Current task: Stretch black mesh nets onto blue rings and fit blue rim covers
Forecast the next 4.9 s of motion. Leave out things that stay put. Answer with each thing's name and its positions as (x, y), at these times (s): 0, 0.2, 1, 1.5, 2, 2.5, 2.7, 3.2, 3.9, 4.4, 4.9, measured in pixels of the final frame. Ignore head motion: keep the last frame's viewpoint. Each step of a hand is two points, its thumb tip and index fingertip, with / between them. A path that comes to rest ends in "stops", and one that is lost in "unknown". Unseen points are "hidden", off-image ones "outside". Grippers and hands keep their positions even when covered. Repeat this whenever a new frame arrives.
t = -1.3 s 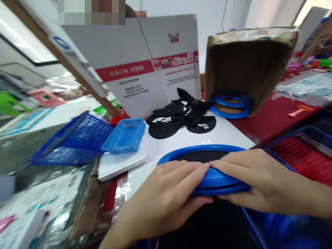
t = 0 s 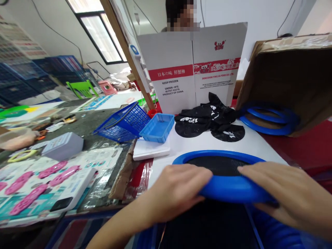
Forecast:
blue ring paddle with black mesh: (224, 174) (217, 168) (217, 175) (218, 173) (213, 172) (217, 174) (217, 170) (221, 171) (227, 166) (211, 162) (213, 163)
left hand: (207, 185)/(208, 182) (179, 170)/(187, 158) (222, 202)/(209, 180) (212, 198)/(206, 173) (222, 201)/(220, 176) (207, 193)/(213, 176) (184, 176)/(193, 161) (224, 197)/(225, 173) (224, 179)/(231, 166) (183, 170)/(186, 153) (204, 176)/(212, 167)
right hand: (257, 185)/(239, 172) (254, 174)/(244, 162) (237, 201)/(226, 178) (242, 192)/(232, 171) (236, 197)/(227, 174) (235, 201)/(226, 174) (249, 187)/(238, 168) (239, 199)/(229, 173) (236, 183)/(230, 167) (243, 173)/(237, 157) (233, 177)/(232, 156)

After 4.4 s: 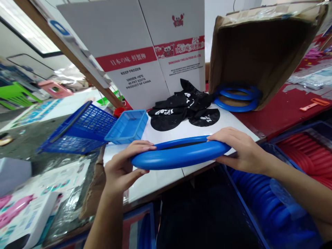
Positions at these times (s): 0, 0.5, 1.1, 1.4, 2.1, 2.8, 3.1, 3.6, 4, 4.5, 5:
blue ring paddle with black mesh: (181, 151) (181, 152) (195, 141) (199, 140) (203, 149) (196, 155) (189, 154) (189, 154) (193, 152) (198, 152) (201, 152)
left hand: (151, 168)/(152, 148) (174, 168)/(178, 157) (196, 161)/(199, 148) (190, 156)/(193, 142) (178, 164)/(182, 146) (177, 169)/(181, 149) (170, 171)/(172, 152) (175, 171)/(179, 154) (177, 173)/(178, 151) (177, 167)/(179, 153) (185, 170)/(190, 150)
right hand: (212, 154)/(204, 140) (203, 160)/(198, 141) (208, 154)/(204, 143) (213, 153)/(212, 138) (215, 159)/(216, 146) (214, 168)/(209, 143) (219, 164)/(210, 146) (212, 164)/(203, 152) (216, 162)/(207, 148) (221, 160)/(213, 143) (217, 164)/(207, 148)

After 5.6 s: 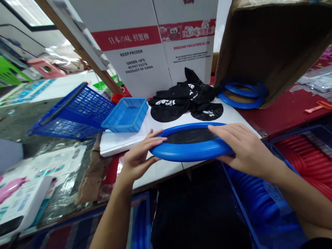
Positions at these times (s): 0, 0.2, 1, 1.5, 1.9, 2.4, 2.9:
left hand: (163, 157)/(166, 141) (171, 155)/(173, 138) (185, 162)/(192, 142) (189, 160)/(195, 143) (194, 158)/(200, 142) (180, 157)/(182, 140) (192, 160)/(196, 142)
right hand: (212, 151)/(207, 132) (214, 142)/(208, 132) (208, 156)/(201, 135) (204, 160)/(197, 144) (203, 156)/(193, 143) (213, 146)/(206, 129) (214, 153)/(209, 135)

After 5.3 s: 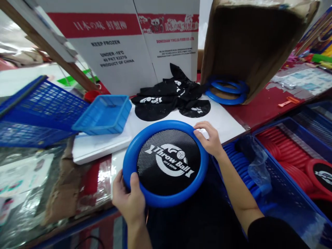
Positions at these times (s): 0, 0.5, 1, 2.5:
blue ring paddle with black mesh: (166, 162) (182, 174) (187, 170) outside
left hand: (133, 172)/(122, 170) (155, 195)/(131, 200) (158, 192)/(139, 189) outside
right hand: (196, 131)/(195, 130) (224, 151)/(210, 148) (232, 148)/(214, 144) outside/(121, 239)

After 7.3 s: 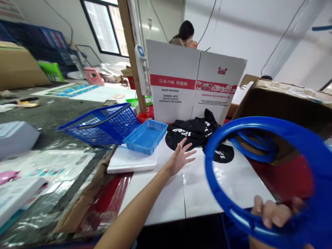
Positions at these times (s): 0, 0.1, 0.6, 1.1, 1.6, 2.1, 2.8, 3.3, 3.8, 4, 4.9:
blue plastic ring: (272, 183) (221, 178) (194, 187) (201, 191) (197, 180) (204, 176) (207, 183) (199, 188) (199, 188) (199, 188) (195, 181)
black mesh net with white logo: (221, 153) (221, 153) (221, 153) (227, 141) (225, 149) (221, 155) (229, 159) (220, 172) (221, 172) (209, 176) (197, 174)
left hand: (180, 141)/(190, 137) (179, 141)/(191, 141) (184, 143)/(186, 148) (187, 150)/(185, 147) (184, 158)/(179, 149) (185, 166)/(181, 156) (185, 164)/(188, 150) (201, 176)/(202, 160) (217, 180)/(215, 164) (199, 166)/(198, 166) (203, 185)/(196, 166)
right hand: (299, 233)/(275, 196) (269, 197)/(249, 177) (228, 164)/(227, 168) (232, 135)/(231, 139) (225, 143)/(223, 145) (218, 155)/(221, 153) (228, 155)/(229, 154) (223, 161)/(223, 160) (213, 164)/(210, 164) (209, 158)/(204, 153) (217, 168)/(224, 167)

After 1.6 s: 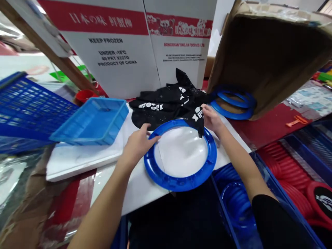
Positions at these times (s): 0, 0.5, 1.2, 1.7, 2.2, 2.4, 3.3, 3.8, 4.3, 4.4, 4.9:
blue plastic ring: (180, 154) (187, 148) (190, 154) (182, 162) (182, 162) (182, 162) (177, 156) (175, 154) (180, 168) stops
black mesh net with white logo: (198, 118) (190, 128) (195, 135) (191, 150) (183, 157) (180, 156) (171, 154) (168, 149) (175, 157) (175, 157) (173, 159)
left hand: (160, 136)/(153, 128) (164, 144)/(158, 135) (164, 142)/(164, 126) (182, 151)/(181, 133) (195, 154)/(194, 136) (177, 142)/(178, 142) (186, 157)/(177, 141) (181, 146)/(174, 137) (190, 171)/(187, 145) (190, 173)/(187, 146) (176, 148)/(173, 143)
right hand: (202, 110)/(203, 112) (196, 125)/(200, 122) (205, 123)/(208, 122) (201, 131)/(202, 129) (189, 137)/(188, 138) (187, 130)/(182, 126) (198, 138)/(206, 135) (193, 133)/(188, 121) (190, 135)/(182, 127) (190, 134)/(182, 127) (185, 134)/(181, 133)

